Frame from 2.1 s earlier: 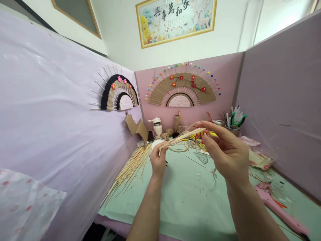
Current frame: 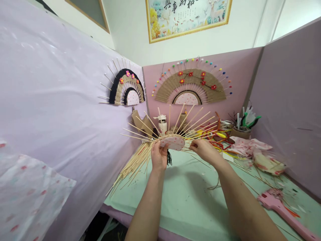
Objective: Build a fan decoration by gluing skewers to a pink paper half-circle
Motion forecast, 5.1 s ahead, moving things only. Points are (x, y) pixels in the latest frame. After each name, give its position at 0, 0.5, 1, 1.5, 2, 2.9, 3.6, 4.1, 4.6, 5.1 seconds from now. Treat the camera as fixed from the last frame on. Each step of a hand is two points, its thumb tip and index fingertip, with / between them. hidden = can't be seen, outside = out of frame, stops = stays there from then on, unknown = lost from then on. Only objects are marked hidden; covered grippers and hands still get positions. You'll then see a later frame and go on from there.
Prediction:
jute twine strand: (191, 147) (192, 146) (197, 141) (205, 136) (209, 134) (202, 141) (192, 181) stops
left hand: (160, 140)/(159, 141) (163, 140)/(161, 140) (166, 141)/(162, 140) (166, 140)/(162, 141) (170, 142)/(166, 141) (160, 139)/(158, 140) (165, 140)/(163, 140) (168, 142)/(166, 141) (167, 141)/(164, 141) (171, 143)/(166, 140)
right hand: (191, 147)/(192, 150) (192, 146)/(192, 149) (198, 141)/(197, 144) (206, 136)/(206, 136) (214, 140)/(208, 133) (205, 143)/(200, 144) (178, 151)/(171, 140) (177, 150)/(170, 141) (176, 144)/(177, 148) (177, 144)/(176, 148)

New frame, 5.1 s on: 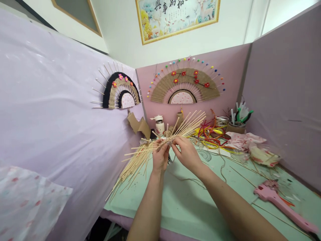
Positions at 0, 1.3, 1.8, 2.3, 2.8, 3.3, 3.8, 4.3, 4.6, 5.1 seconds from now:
pink half-circle fan with skewers: (168, 141) (169, 142) (168, 143) (165, 145) (170, 146) (172, 147) (161, 145) (164, 144) stops
jute twine strand: (189, 179) (171, 148) (170, 150) (185, 146) (200, 128) (205, 124) (197, 140) (187, 146) (187, 188) (187, 188)
left hand: (167, 143)/(162, 140) (164, 143)/(163, 143) (163, 142)/(163, 146) (158, 141)/(156, 142) (164, 143)/(162, 143) (166, 144)/(163, 143) (150, 141)/(148, 143) (154, 142)/(152, 144) (157, 143)/(157, 143) (157, 143)/(156, 142)
right hand: (173, 144)/(173, 148) (170, 147)/(173, 152) (169, 153)/(171, 155) (183, 146)/(185, 149) (212, 130)/(200, 130) (215, 130)/(202, 124) (198, 141)/(201, 147) (187, 146)/(187, 146) (171, 150)/(164, 141) (172, 147)/(168, 142)

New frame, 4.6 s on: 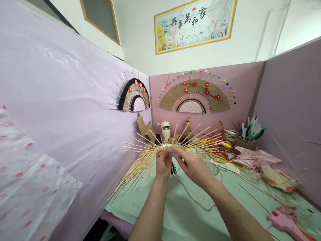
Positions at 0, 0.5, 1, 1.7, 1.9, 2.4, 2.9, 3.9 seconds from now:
pink half-circle fan with skewers: (171, 151) (172, 152) (173, 151) (175, 153) (177, 154) (174, 152) (174, 151) (175, 145)
jute twine strand: (193, 199) (193, 199) (193, 199) (222, 136) (222, 135) (221, 142) (192, 162) (198, 199)
right hand: (179, 157)/(172, 147) (180, 154)/(176, 149) (182, 154)/(182, 156) (225, 140)/(223, 135) (225, 141)/(221, 133) (217, 141)/(217, 148) (188, 163)/(195, 170) (187, 147)/(184, 148)

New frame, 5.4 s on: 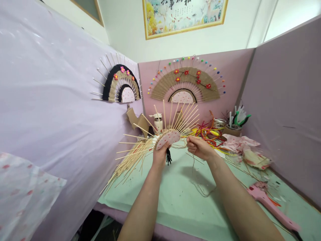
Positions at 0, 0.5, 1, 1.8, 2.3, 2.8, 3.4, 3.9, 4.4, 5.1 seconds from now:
pink half-circle fan with skewers: (167, 138) (170, 138) (172, 140) (177, 147) (172, 142) (171, 141) (170, 140) (178, 146) (179, 147) (174, 143)
jute twine strand: (188, 139) (208, 123) (226, 121) (237, 114) (210, 133) (191, 154) (202, 142) (222, 167) (222, 167) (193, 145)
left hand: (169, 141)/(164, 136) (170, 143)/(165, 137) (170, 144)/(167, 138) (178, 150)/(176, 144) (172, 145)/(169, 139) (170, 145)/(166, 138) (169, 143)/(165, 137) (180, 150)/(177, 141) (182, 151)/(178, 142) (174, 146)/(171, 139)
right hand: (188, 136)/(188, 141) (206, 124)/(208, 131) (228, 118)/(226, 128) (238, 115)/(232, 124) (209, 135)/(215, 144) (191, 154)/(193, 161) (202, 145)/(200, 143) (191, 155)/(193, 142) (192, 154)/(191, 142) (191, 147)/(189, 151)

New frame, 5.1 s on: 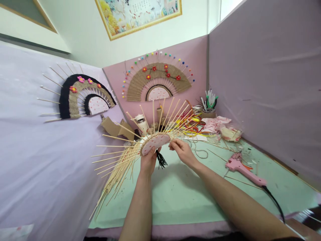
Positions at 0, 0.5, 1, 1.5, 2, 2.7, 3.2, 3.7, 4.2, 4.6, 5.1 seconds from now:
pink half-circle fan with skewers: (155, 143) (155, 142) (153, 141) (159, 145) (162, 147) (153, 143) (153, 142) (152, 141) (160, 144) (160, 145) (154, 142)
jute twine strand: (172, 141) (183, 134) (201, 122) (207, 120) (211, 118) (184, 146) (181, 150) (178, 138) (203, 155) (203, 155) (171, 144)
left hand: (155, 146)/(151, 140) (154, 146)/(150, 140) (152, 145)/(148, 140) (159, 147)/(156, 142) (163, 149)/(160, 144) (152, 145)/(148, 140) (149, 146)/(148, 141) (151, 145)/(148, 140) (161, 148)/(156, 140) unknown
right hand: (171, 142)/(171, 147) (183, 131)/(182, 136) (200, 121)/(200, 127) (208, 120)/(203, 122) (212, 118)/(208, 120) (183, 146)/(185, 150) (181, 150)/(182, 155) (177, 140)/(179, 140) (172, 148)/(169, 135) (173, 147)/(169, 137) (169, 145)/(171, 144)

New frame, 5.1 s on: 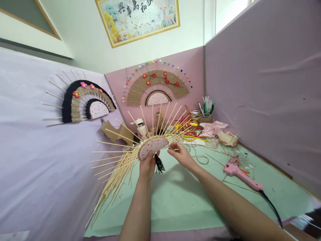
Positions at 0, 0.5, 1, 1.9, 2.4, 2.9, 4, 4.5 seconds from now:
pink half-circle fan with skewers: (153, 147) (148, 145) (151, 146) (160, 151) (151, 146) (148, 146) (160, 150) (159, 149)
jute twine strand: (170, 148) (179, 141) (197, 129) (208, 126) (179, 154) (182, 145) (201, 158) (201, 158)
left hand: (152, 150)/(148, 144) (145, 149)/(144, 146) (150, 149)/(146, 145) (160, 153)/(158, 148) (150, 150)/(147, 145) (146, 150)/(145, 146) (161, 153)/(156, 145) (159, 153)/(155, 145)
right hand: (168, 150)/(170, 148) (179, 139)/(180, 144) (198, 128)/(196, 133) (209, 124)/(206, 130) (178, 153)/(184, 156) (185, 149)/(181, 148) (172, 155)/(169, 144) (174, 153)/(173, 141)

